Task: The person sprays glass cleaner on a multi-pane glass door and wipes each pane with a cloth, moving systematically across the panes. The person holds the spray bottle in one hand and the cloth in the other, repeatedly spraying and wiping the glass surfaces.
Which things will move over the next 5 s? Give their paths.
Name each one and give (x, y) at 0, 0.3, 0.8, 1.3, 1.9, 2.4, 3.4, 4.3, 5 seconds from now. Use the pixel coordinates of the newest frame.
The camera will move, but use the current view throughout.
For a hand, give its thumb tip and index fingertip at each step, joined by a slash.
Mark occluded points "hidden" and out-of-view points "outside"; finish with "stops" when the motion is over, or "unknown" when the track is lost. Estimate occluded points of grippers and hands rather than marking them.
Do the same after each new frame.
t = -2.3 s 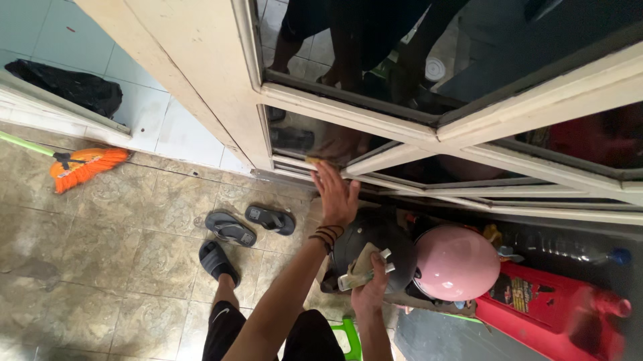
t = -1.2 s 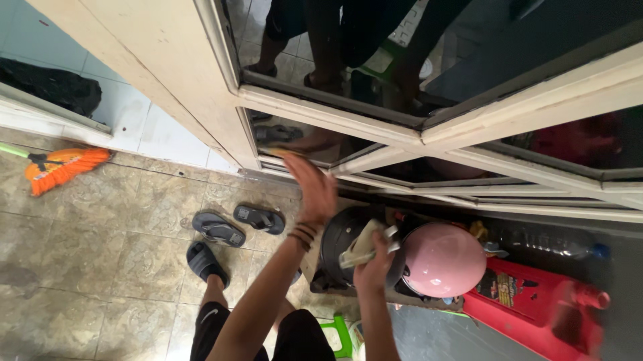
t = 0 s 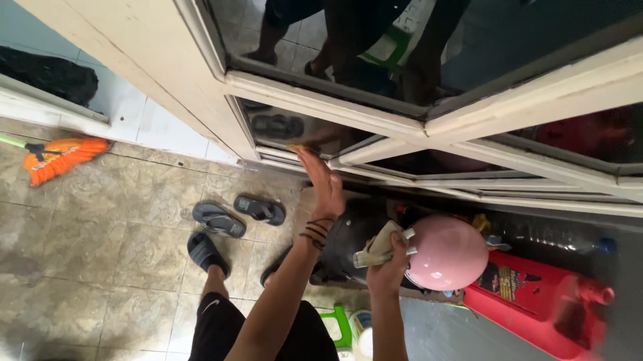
yellow sponge: (298, 149) (285, 149) (263, 137) (296, 141) (279, 142) (284, 129) (334, 138) (292, 122) (338, 132)
small clear spray bottle with beige cloth: (382, 248) (380, 249) (373, 249) (373, 248) (371, 249) (370, 249) (367, 245) stops
left hand: (335, 178)/(308, 152) (332, 169)/(300, 151) (313, 159)/(274, 137) (335, 171)/(304, 142) (320, 162)/(285, 138) (328, 158)/(294, 130) (355, 173)/(341, 140) (343, 160)/(302, 128) (362, 175)/(346, 137)
right hand: (397, 238)/(391, 232) (395, 239)/(390, 232) (389, 240)/(385, 232) (388, 240)/(389, 234) (386, 238)/(383, 232) (384, 240)/(383, 231) (381, 239)/(382, 231) (379, 236)/(379, 228) (379, 235)/(378, 227)

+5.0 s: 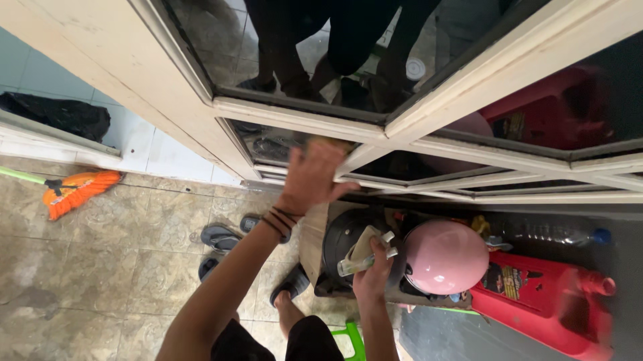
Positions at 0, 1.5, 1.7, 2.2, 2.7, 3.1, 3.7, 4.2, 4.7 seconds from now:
yellow sponge: (328, 145) (259, 150) (264, 130) (298, 135) (317, 148) (333, 144) (298, 126) (296, 106) (257, 106)
small clear spray bottle with beige cloth: (364, 254) (358, 259) (357, 258) (358, 257) (368, 248) (369, 251) (384, 236) (373, 252) (366, 260)
left hand: (354, 186)/(336, 149) (314, 165)/(269, 146) (330, 167)/(279, 133) (349, 169)/(309, 130) (345, 179)/(326, 146) (356, 179)/(341, 144) (336, 158)/(309, 124) (340, 150)/(308, 109) (306, 135)/(266, 106)
right hand: (376, 243)/(375, 235) (370, 246)/(369, 238) (369, 247)/(368, 240) (370, 246)/(368, 238) (382, 238)/(381, 231) (380, 240)/(382, 232) (392, 227)/(399, 214) (380, 242)/(382, 230) (372, 249)/(378, 237)

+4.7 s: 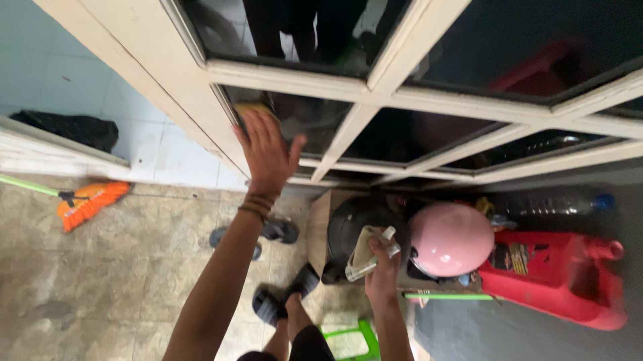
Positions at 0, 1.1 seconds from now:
left hand: (302, 134)/(264, 110) (314, 147)/(273, 120)

